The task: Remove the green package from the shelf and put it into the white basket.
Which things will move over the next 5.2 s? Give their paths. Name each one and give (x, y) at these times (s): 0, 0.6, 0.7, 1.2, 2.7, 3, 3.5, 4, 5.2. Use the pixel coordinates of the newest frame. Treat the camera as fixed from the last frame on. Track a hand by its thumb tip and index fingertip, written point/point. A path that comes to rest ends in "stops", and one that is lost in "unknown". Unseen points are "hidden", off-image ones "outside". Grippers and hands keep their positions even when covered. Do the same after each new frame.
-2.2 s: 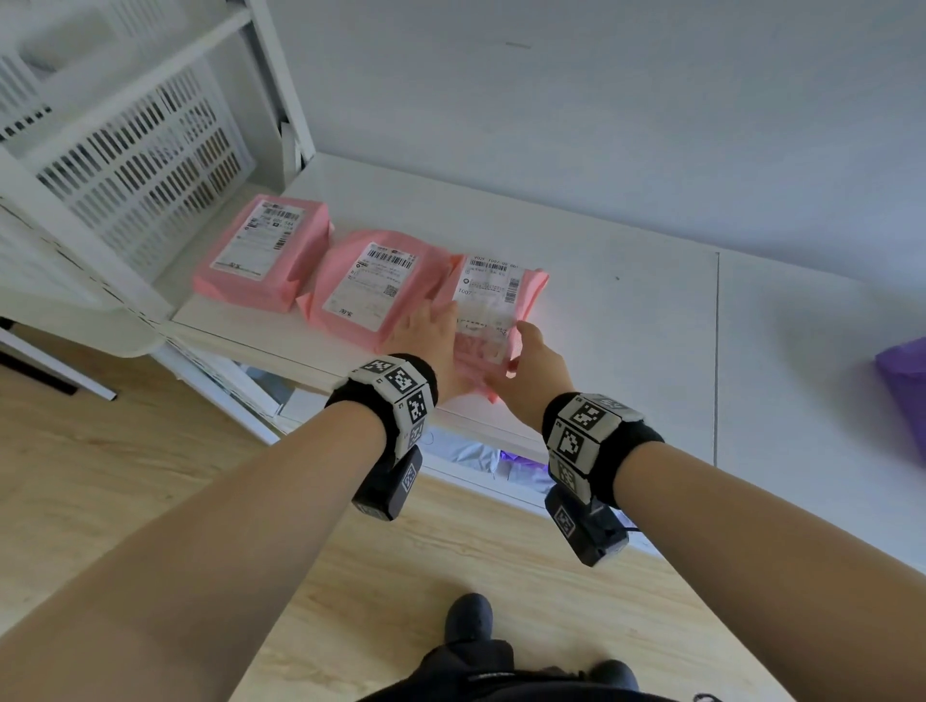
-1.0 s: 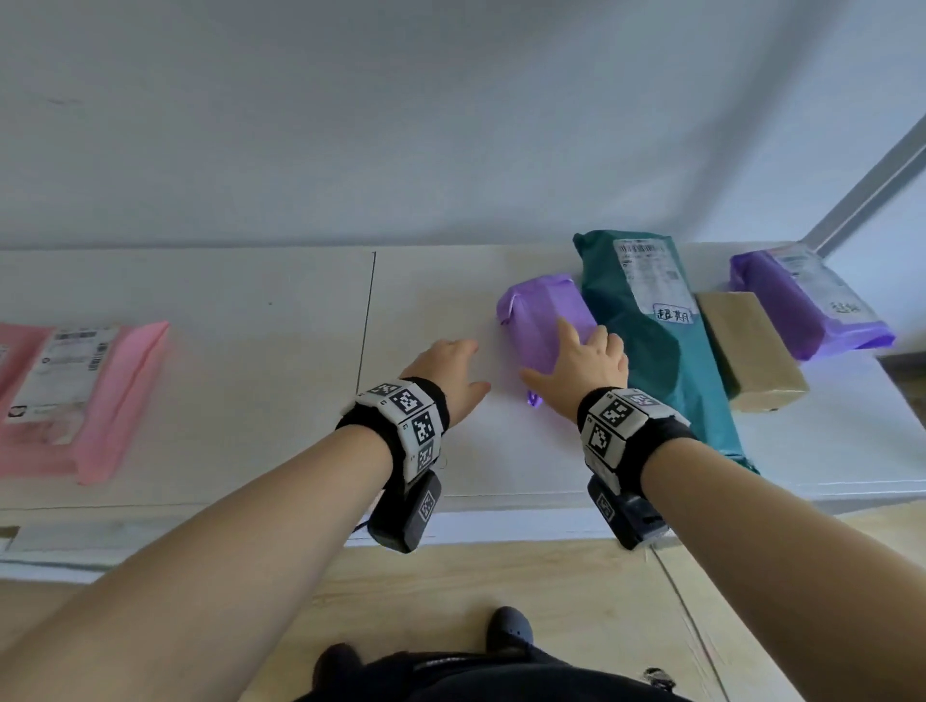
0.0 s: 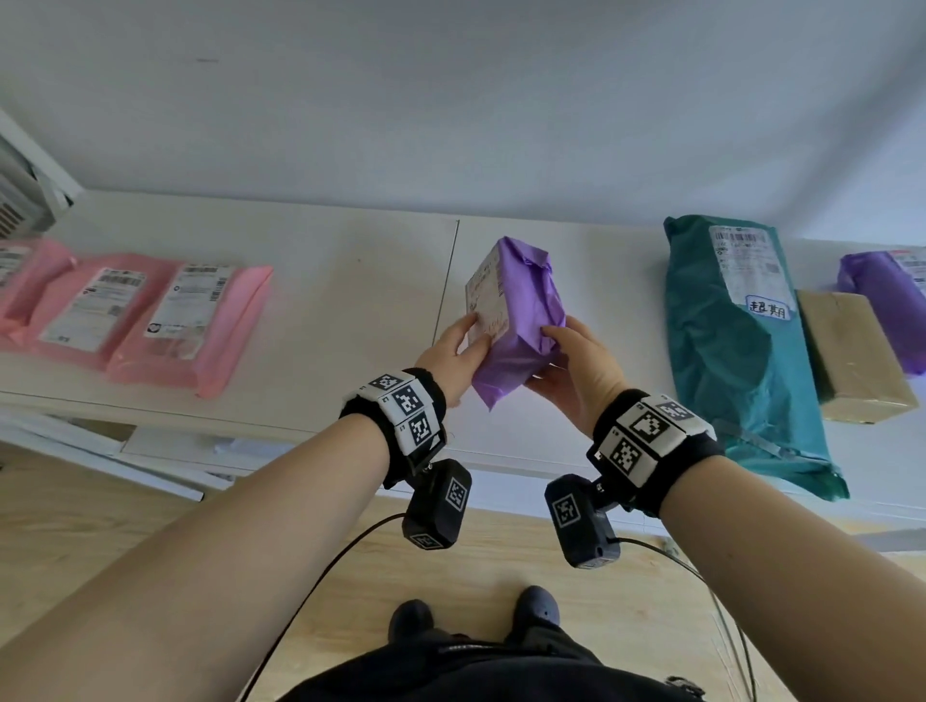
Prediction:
purple package with red writing: (514, 316) (489, 335) (485, 343) (411, 340) (296, 333) stops
green package: (742, 347) (742, 347) (742, 347) (742, 347) (742, 347) (742, 347) (723, 334) (689, 343) (140, 479)
left hand: (492, 330)/(481, 311) (477, 371)/(459, 324) (471, 377)/(461, 335) (388, 382)/(386, 351) (426, 336)/(439, 303) (597, 348)/(602, 316) (750, 370)/(715, 362) (707, 394)/(674, 377) (111, 651)/(92, 591)
right hand: (537, 338)/(527, 319) (502, 355)/(509, 344) (499, 368)/(507, 345) (427, 373)/(430, 347) (490, 345)/(501, 316) (681, 337)/(687, 301) (768, 380)/(773, 345) (720, 387)/(741, 361) (141, 633)/(190, 519)

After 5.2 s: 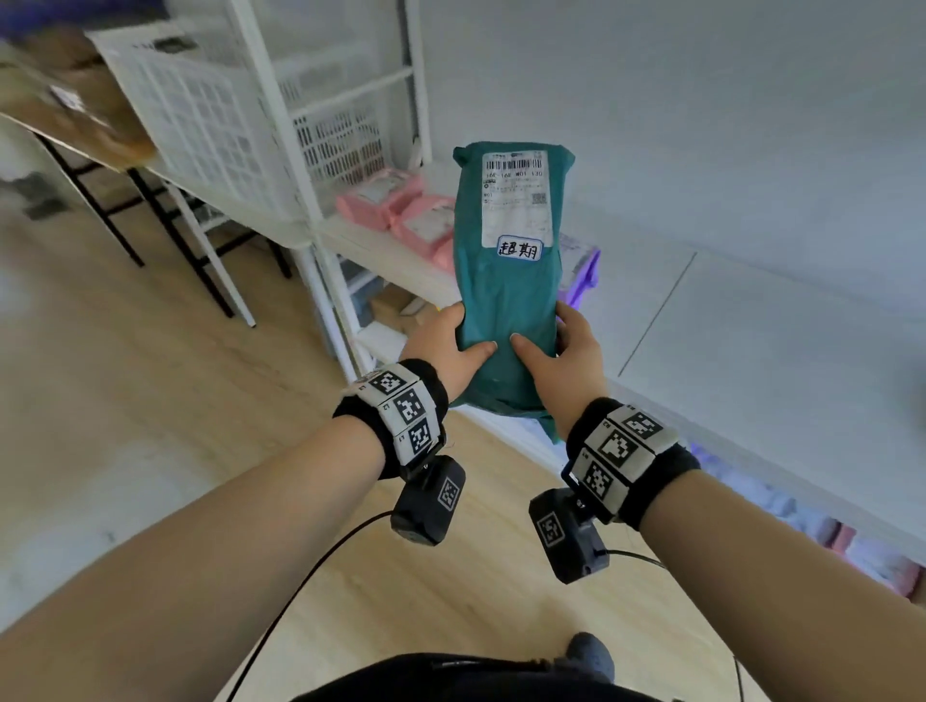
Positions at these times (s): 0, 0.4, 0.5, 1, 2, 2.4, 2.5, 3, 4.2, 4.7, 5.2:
green package: (509, 282) (313, 220) (272, 203) (130, 73) (164, 12) (221, 47) (229, 53) (271, 108) (303, 176) stops
left hand: (496, 339)/(488, 313) (307, 278)/(297, 258) (266, 255)/(256, 236) (131, 116)/(118, 99) outside (197, 23)/(191, 22) (206, 33)/(201, 32) (234, 92)/(249, 98) (277, 148)/(305, 138) (275, 155)/(310, 136) (276, 143)/(301, 133)
right hand: (517, 335)/(547, 302) (324, 271)/(350, 234) (285, 248)/(308, 214) (145, 104)/(159, 79) outside (214, 22)/(227, 34) (223, 30)/(230, 41) (250, 84)/(266, 96) (279, 151)/(311, 131) (284, 149)/(317, 128) (282, 142)/(314, 135)

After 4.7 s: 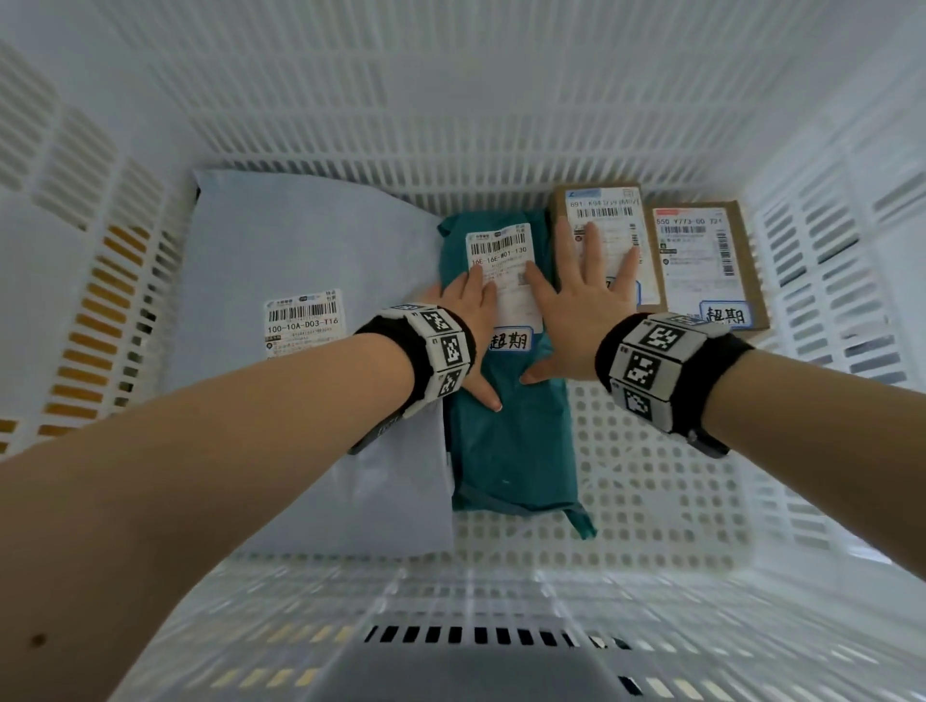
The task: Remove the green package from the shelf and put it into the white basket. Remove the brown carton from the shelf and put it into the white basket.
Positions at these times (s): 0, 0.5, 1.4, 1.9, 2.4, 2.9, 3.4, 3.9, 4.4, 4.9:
green package: (506, 365) (502, 361) (462, 591) (462, 591) hidden hidden hidden hidden hidden hidden
left hand: (501, 404)/(490, 275) (501, 381)/(479, 285) unknown
right hand: (515, 378)/(530, 257) (513, 370)/(532, 278) unknown

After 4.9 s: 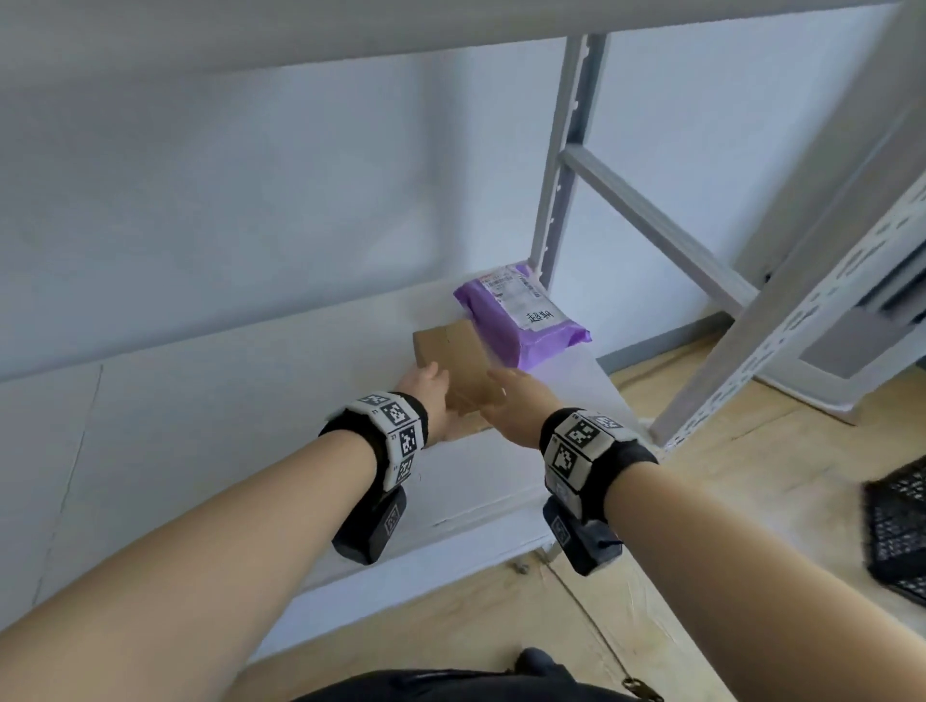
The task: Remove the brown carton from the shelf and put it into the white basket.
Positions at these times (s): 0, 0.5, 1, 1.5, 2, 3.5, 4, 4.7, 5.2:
brown carton: (456, 369) (424, 404) (350, 452) (320, 464) (295, 487) hidden hidden hidden hidden
left hand: (456, 405)/(436, 372) (423, 438)/(408, 416) (339, 455)/(330, 456) (302, 486)/(277, 485) (259, 539)/(265, 511) unknown
right hand: (481, 401)/(490, 381) (455, 420)/(450, 407) (382, 462)/(368, 442) (343, 498)/(386, 460) (327, 525)/(323, 492) unknown

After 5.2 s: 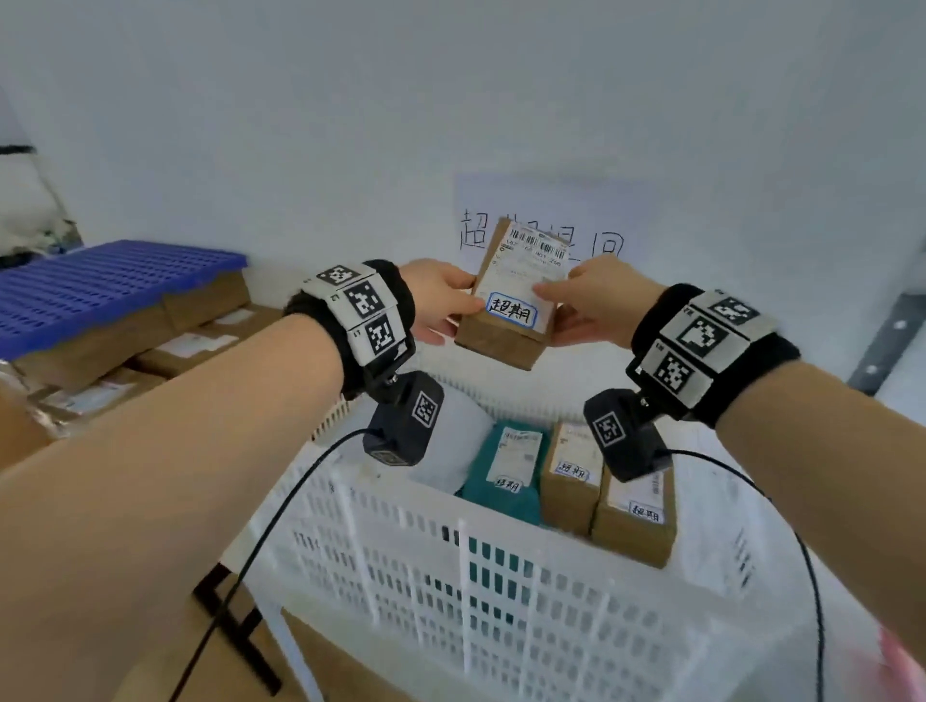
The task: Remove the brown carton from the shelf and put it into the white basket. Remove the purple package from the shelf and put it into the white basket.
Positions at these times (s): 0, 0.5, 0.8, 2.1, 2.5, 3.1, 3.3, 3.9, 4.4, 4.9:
brown carton: (514, 292) (545, 381) (552, 441) hidden (610, 554) (609, 567) (609, 567) hidden hidden hidden
left hand: (484, 300)/(489, 293) (527, 398)/(514, 369) (541, 462)/(539, 467) unknown
right hand: (531, 293)/(537, 301) (559, 392)/(564, 394) (576, 475)/(576, 468) unknown

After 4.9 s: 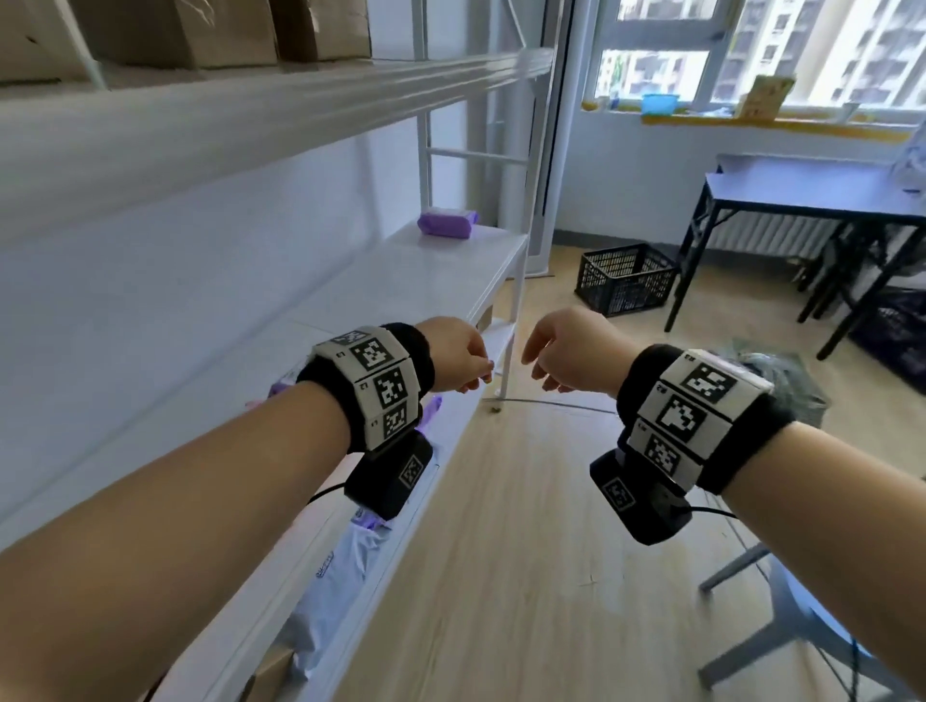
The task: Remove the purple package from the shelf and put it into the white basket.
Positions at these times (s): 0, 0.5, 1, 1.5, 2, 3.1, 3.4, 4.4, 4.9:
purple package with black writing: (447, 223) (447, 223) (447, 223) (447, 223) (442, 224) (457, 273) (453, 284) (363, 354) (327, 495)
left hand: (494, 359)/(489, 379) (552, 252)/(548, 265) (525, 214)/(522, 225) (484, 198)/(480, 206) (466, 222)/(455, 223) (490, 271)/(481, 276) (495, 282)/(484, 287) (438, 348)/(420, 350) (435, 465)/(412, 482)
right hand: (546, 349)/(526, 358) (599, 228)/(584, 240) (555, 199)/(547, 208) (501, 187)/(495, 196) (476, 215)/(459, 211) (496, 266)/(471, 257) (499, 277)/(468, 261) (430, 341)/(376, 320) (411, 454)/(362, 436)

